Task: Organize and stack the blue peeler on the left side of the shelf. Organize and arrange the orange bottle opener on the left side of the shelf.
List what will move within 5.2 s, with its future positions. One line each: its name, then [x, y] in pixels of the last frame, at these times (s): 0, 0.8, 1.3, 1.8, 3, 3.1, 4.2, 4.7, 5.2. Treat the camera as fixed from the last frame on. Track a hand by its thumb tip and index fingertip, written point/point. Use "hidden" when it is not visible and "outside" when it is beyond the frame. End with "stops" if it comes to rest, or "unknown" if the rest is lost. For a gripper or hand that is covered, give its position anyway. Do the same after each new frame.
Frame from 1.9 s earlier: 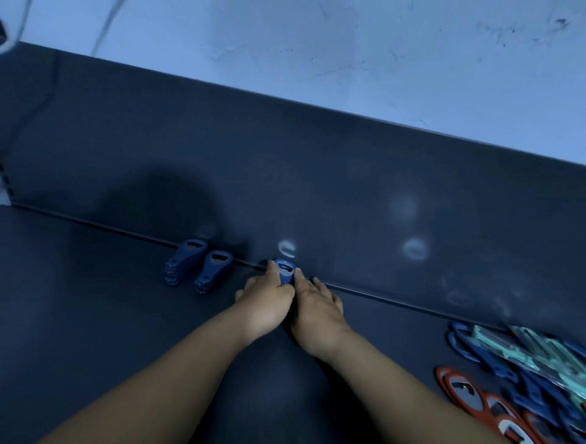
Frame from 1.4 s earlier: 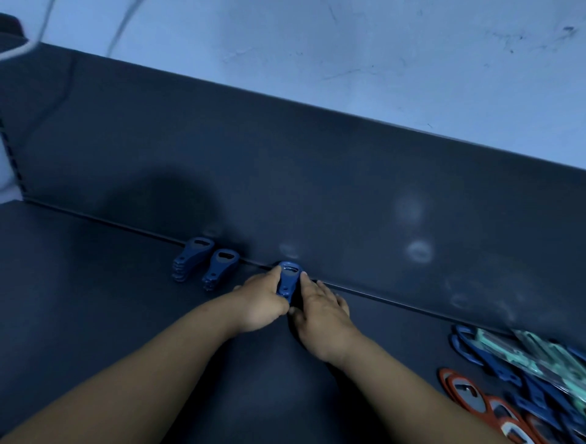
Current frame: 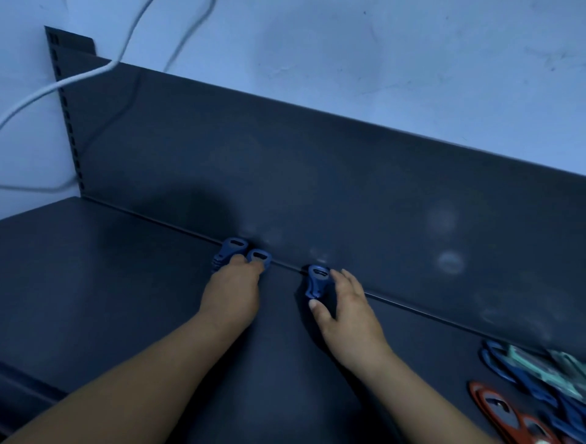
stack of blue bottle openers: [258, 260] [280, 265] [276, 272] stops
stack of orange bottle openers: hidden hidden hidden hidden hidden hidden [498, 422] [513, 441] [495, 398]
left hand: [248, 280]/[262, 263] [282, 286]/[285, 259] [300, 298]/[303, 295] [308, 292]/[309, 288] [341, 284]/[324, 249] [362, 291]/[345, 251] [516, 441]/[482, 369] outside/[486, 400] [481, 361]/[489, 356]
right hand: [313, 298]/[332, 264] [316, 316]/[332, 284] [331, 317]/[327, 305] [336, 311]/[332, 296] [350, 301]/[354, 272] [367, 310]/[369, 280] outside/[527, 404] outside/[543, 436] [540, 399]/[540, 389]

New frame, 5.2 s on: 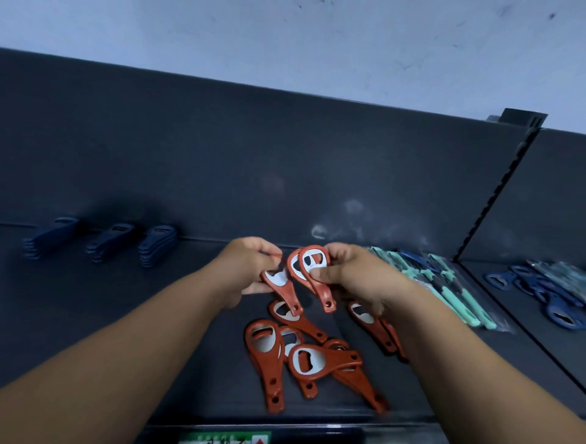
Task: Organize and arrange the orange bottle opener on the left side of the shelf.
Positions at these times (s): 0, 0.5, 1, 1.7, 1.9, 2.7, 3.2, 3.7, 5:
stack of orange bottle openers: [284, 287] [273, 278] [241, 278] [242, 279] [224, 281] [30, 308] outside outside hidden
left hand: [278, 263]/[283, 258] [276, 262]/[275, 256] [242, 271]/[253, 269] [230, 232]/[268, 266] [230, 261]/[249, 273] [59, 320]/[10, 302] outside outside [61, 320]/[23, 273]
right hand: [311, 276]/[308, 269] [265, 277]/[271, 273] [287, 328]/[291, 300] [258, 269]/[258, 266] [234, 272]/[243, 271] [53, 288]/[41, 287] outside [26, 314]/[12, 314] [107, 321]/[64, 285]

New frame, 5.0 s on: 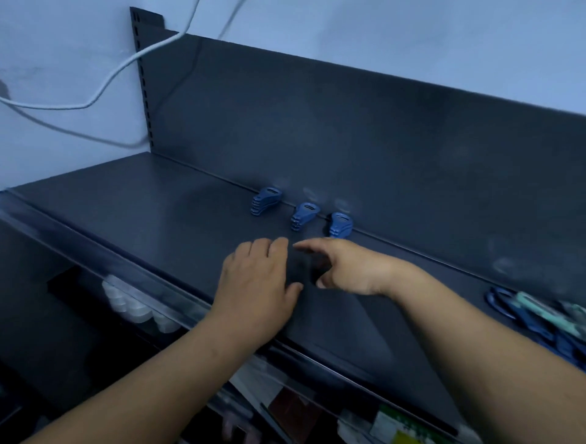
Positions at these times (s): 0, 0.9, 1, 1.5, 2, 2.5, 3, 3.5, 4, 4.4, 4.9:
stack of orange bottle openers: hidden [470, 375] [470, 372] [441, 334] [445, 321] [465, 329] [475, 323] [451, 301] [413, 299] [392, 293] [355, 290]
left hand: [307, 271]/[288, 228] [509, 414]/[464, 344] [501, 412]/[465, 330] [421, 333]/[419, 325] [429, 330]/[429, 332] [466, 340]/[473, 332] [469, 339]/[488, 330] [448, 323]/[468, 317] [411, 322]/[419, 309] [396, 308]/[382, 297] [361, 303]/[340, 286]
right hand: [319, 283]/[292, 243] [537, 440]/[499, 366] [536, 435]/[504, 373] [522, 348]/[523, 360] [548, 389]/[561, 378] [544, 394]/[569, 392] [510, 339]/[548, 349] [490, 327]/[466, 324] [404, 274]/[400, 267] [382, 264]/[380, 270] [362, 283]/[349, 273]

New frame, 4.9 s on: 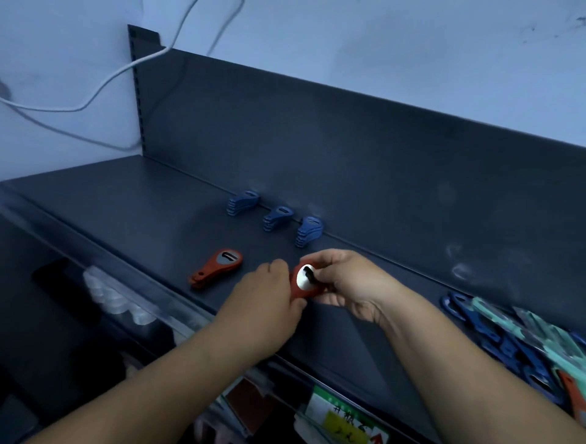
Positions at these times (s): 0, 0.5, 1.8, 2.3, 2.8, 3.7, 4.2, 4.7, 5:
stack of orange bottle openers: [304, 282] [279, 285] [270, 298] stops
stack of orange bottle openers: [428, 377] [428, 377] [428, 377] [458, 373] [471, 385] [473, 389] [450, 392] [460, 383] [484, 370]
left hand: [304, 292]/[288, 277] [276, 291]/[269, 277] [425, 364]/[388, 324] [471, 384]/[433, 324] [469, 386]/[448, 352] [483, 394]/[453, 348] [439, 357]/[445, 353] [421, 347]/[435, 351] [420, 349]/[436, 352]
right hand: [313, 276]/[298, 265] [285, 278]/[275, 274] [449, 314]/[446, 308] [504, 400]/[496, 358] [548, 419]/[553, 405] [521, 420]/[536, 395] [519, 391]/[519, 382] [438, 403]/[470, 379] [495, 388]/[490, 375]

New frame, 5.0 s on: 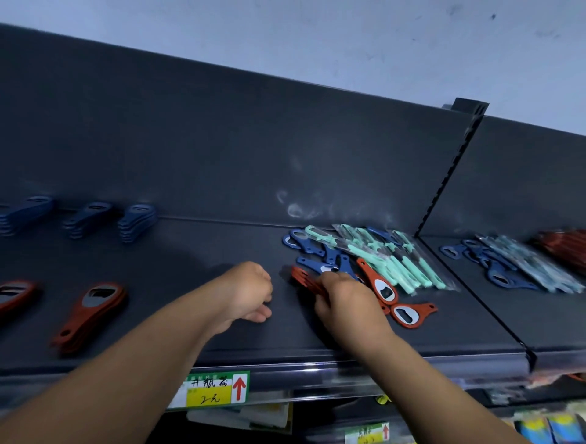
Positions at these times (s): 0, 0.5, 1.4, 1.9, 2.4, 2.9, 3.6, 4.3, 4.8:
stack of orange bottle openers: [309, 281] [307, 270] [328, 271] [334, 273] [313, 262] [298, 265] [222, 272] [181, 299] [182, 306]
left hand: [264, 289]/[274, 285] [310, 268]/[327, 272] [322, 278]/[332, 268] [334, 289]/[342, 270] [316, 268]/[302, 263] [292, 268]/[285, 270] [227, 283]/[208, 266] [176, 304]/[172, 295] [209, 293]/[176, 271]
right hand: [320, 290]/[318, 282] [311, 286]/[302, 287] [389, 265]/[396, 257] [331, 252]/[327, 229] [306, 236]/[317, 243] [288, 236]/[296, 249] [225, 262]/[214, 263] [176, 283]/[177, 284] [191, 266]/[180, 264]

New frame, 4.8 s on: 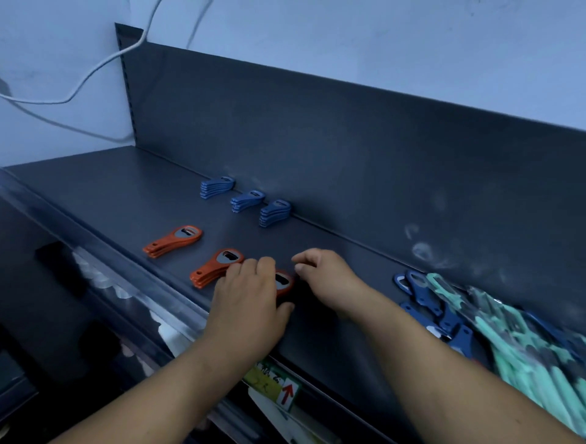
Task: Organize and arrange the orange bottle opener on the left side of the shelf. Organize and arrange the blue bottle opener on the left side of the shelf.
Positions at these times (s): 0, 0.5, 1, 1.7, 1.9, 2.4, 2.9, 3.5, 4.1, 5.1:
stack of orange bottle openers: outside outside outside outside outside [509, 384] [399, 327] [332, 310] [327, 326] [331, 316]
blue bottle opener: [426, 322] [426, 322] [426, 322] [426, 322] [426, 322] [426, 322] [426, 322] [426, 322] [426, 322] [425, 308]
left hand: [297, 293]/[279, 262] [432, 330]/[426, 299] [472, 392]/[523, 389] [434, 370]/[417, 347] [432, 377]/[410, 359] [416, 360]/[420, 358] [359, 310]/[374, 315] [333, 306]/[322, 273] [336, 333]/[336, 287] [429, 309]/[434, 323]
right hand: [295, 263]/[288, 258] [452, 319]/[447, 312] outside [515, 403]/[526, 394] [490, 372]/[497, 355] [457, 343]/[473, 343] [383, 307]/[400, 304] [341, 297]/[335, 294] [332, 299]/[331, 296] [432, 324]/[430, 321]

